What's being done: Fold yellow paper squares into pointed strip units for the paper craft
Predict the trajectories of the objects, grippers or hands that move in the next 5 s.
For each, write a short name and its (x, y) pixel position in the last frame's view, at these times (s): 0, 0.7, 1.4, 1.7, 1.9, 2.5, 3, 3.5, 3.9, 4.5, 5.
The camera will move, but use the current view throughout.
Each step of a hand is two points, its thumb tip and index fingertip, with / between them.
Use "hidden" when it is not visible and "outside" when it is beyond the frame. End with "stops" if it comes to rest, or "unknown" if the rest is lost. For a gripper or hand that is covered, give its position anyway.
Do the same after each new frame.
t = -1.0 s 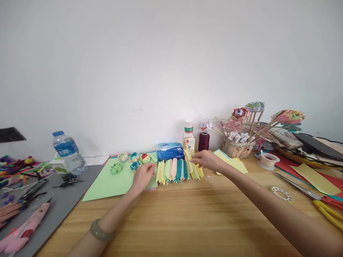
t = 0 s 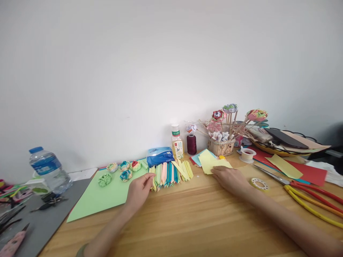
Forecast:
yellow paper sheet: (211, 163) (197, 190) (200, 227) (204, 234) (202, 233) (199, 231) (198, 231) (198, 232) (204, 229) (200, 233) (200, 233)
left hand: (152, 176)/(156, 176) (191, 223)/(197, 209) outside/(197, 242) (197, 248)/(200, 252) (193, 240)/(196, 253) (184, 241)/(187, 241) (184, 240)/(189, 249) (181, 240)/(185, 249) (189, 246)/(210, 242) (182, 254)/(195, 247) outside/(188, 251)
right hand: (217, 174)/(214, 176) (218, 195)/(209, 195) (224, 231)/(215, 234) (225, 235)/(226, 243) (223, 231)/(226, 240) (217, 225)/(224, 235) (216, 223)/(222, 234) (218, 224)/(224, 236) (225, 218)/(222, 217) outside/(206, 231) outside/(189, 241)

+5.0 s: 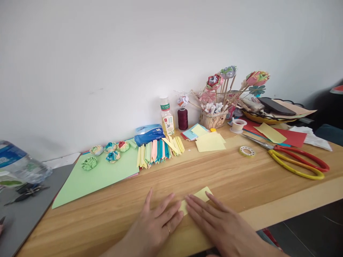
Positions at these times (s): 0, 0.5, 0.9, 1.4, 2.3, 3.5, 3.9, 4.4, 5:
yellow paper sheet: (193, 201) (192, 202) (195, 203) (202, 185) (195, 174) (193, 174) (193, 174) (195, 177) (201, 196)
left hand: (171, 223)/(181, 214) (165, 221)/(180, 214) (166, 217)/(180, 214) (198, 189)/(203, 187) (187, 196)/(191, 188) (186, 200)/(190, 189) (185, 200)/(193, 187) (177, 190)/(184, 183) (179, 197)/(186, 187)
right hand: outside/(182, 208) (229, 234)/(209, 197) (214, 200)/(204, 188) (211, 190)/(213, 196) (198, 184)/(197, 189) (198, 180)/(199, 187) (198, 181)/(200, 186) (200, 202)/(190, 195) (193, 175)/(192, 178)

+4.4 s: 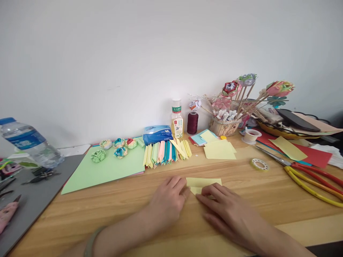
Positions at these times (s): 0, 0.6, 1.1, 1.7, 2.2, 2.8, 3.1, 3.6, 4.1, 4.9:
yellow paper sheet: (203, 186) (207, 206) (207, 210) (204, 211) (203, 212) (204, 212) (204, 212) (204, 211) (204, 210) (196, 187)
left hand: (182, 195)/(190, 190) (183, 203)/(191, 194) (185, 200)/(192, 195) (183, 196)/(191, 190) (183, 197)/(192, 191) (185, 193)/(192, 191) (186, 194)/(192, 192) (186, 196)/(193, 191) (179, 191)/(193, 190) (191, 207)/(193, 208)
right hand: (205, 212)/(195, 203) (199, 183)/(199, 186) (200, 183)/(197, 184) (201, 190)/(196, 193) (201, 194)/(195, 195) (200, 194)/(196, 195) (201, 193)/(195, 194) (208, 195)/(200, 197) (222, 217)/(217, 223) (203, 196)/(203, 202)

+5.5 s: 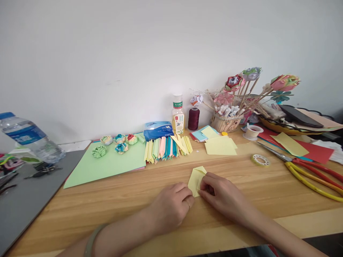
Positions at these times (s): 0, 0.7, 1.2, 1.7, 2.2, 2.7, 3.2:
yellow paper sheet: (196, 181) (200, 186) (203, 196) (201, 199) (201, 200) stops
left hand: (190, 200)/(193, 202) (189, 192)/(187, 193) (186, 193)/(191, 189) (185, 191)/(189, 188) (177, 188)/(190, 189) (180, 190)/(191, 189) (183, 190)/(191, 190)
right hand: (203, 188)/(204, 194) (209, 199)/(202, 202) (201, 179)/(198, 179) (198, 179)/(195, 183) (197, 186)/(195, 188) stops

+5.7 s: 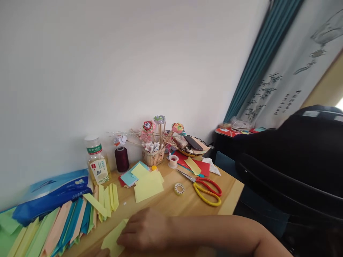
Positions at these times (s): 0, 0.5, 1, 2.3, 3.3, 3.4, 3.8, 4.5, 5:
yellow paper sheet: (115, 239) (119, 232) (113, 231) (114, 231) (113, 228) (113, 228) (113, 231) (116, 237) (115, 225)
right hand: (123, 250)/(122, 243) (128, 239)/(125, 214) (128, 226)/(126, 228) (127, 222)/(129, 229) (135, 226)/(121, 232) (136, 225)/(122, 232) (141, 227)/(129, 230) (128, 219)/(116, 221) (129, 219)/(121, 218)

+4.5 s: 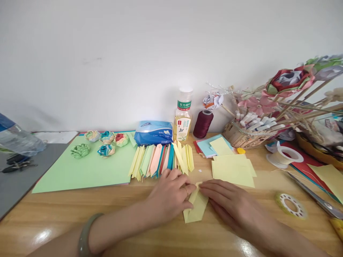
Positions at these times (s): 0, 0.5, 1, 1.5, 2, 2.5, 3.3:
yellow paper sheet: (197, 204) (196, 193) (196, 192) (195, 189) (196, 191) (199, 188) (197, 194)
left hand: (195, 206)/(194, 190) (185, 196)/(187, 195) (189, 197)/(186, 194) (184, 187)/(185, 193) (184, 190)/(183, 197) (192, 198)/(196, 194) (187, 204)/(196, 202)
right hand: (214, 201)/(199, 192) (212, 199)/(201, 190) (211, 199)/(203, 193) (208, 194)/(207, 199) (209, 189)/(208, 197) (212, 184)/(210, 188) (217, 211)/(197, 201)

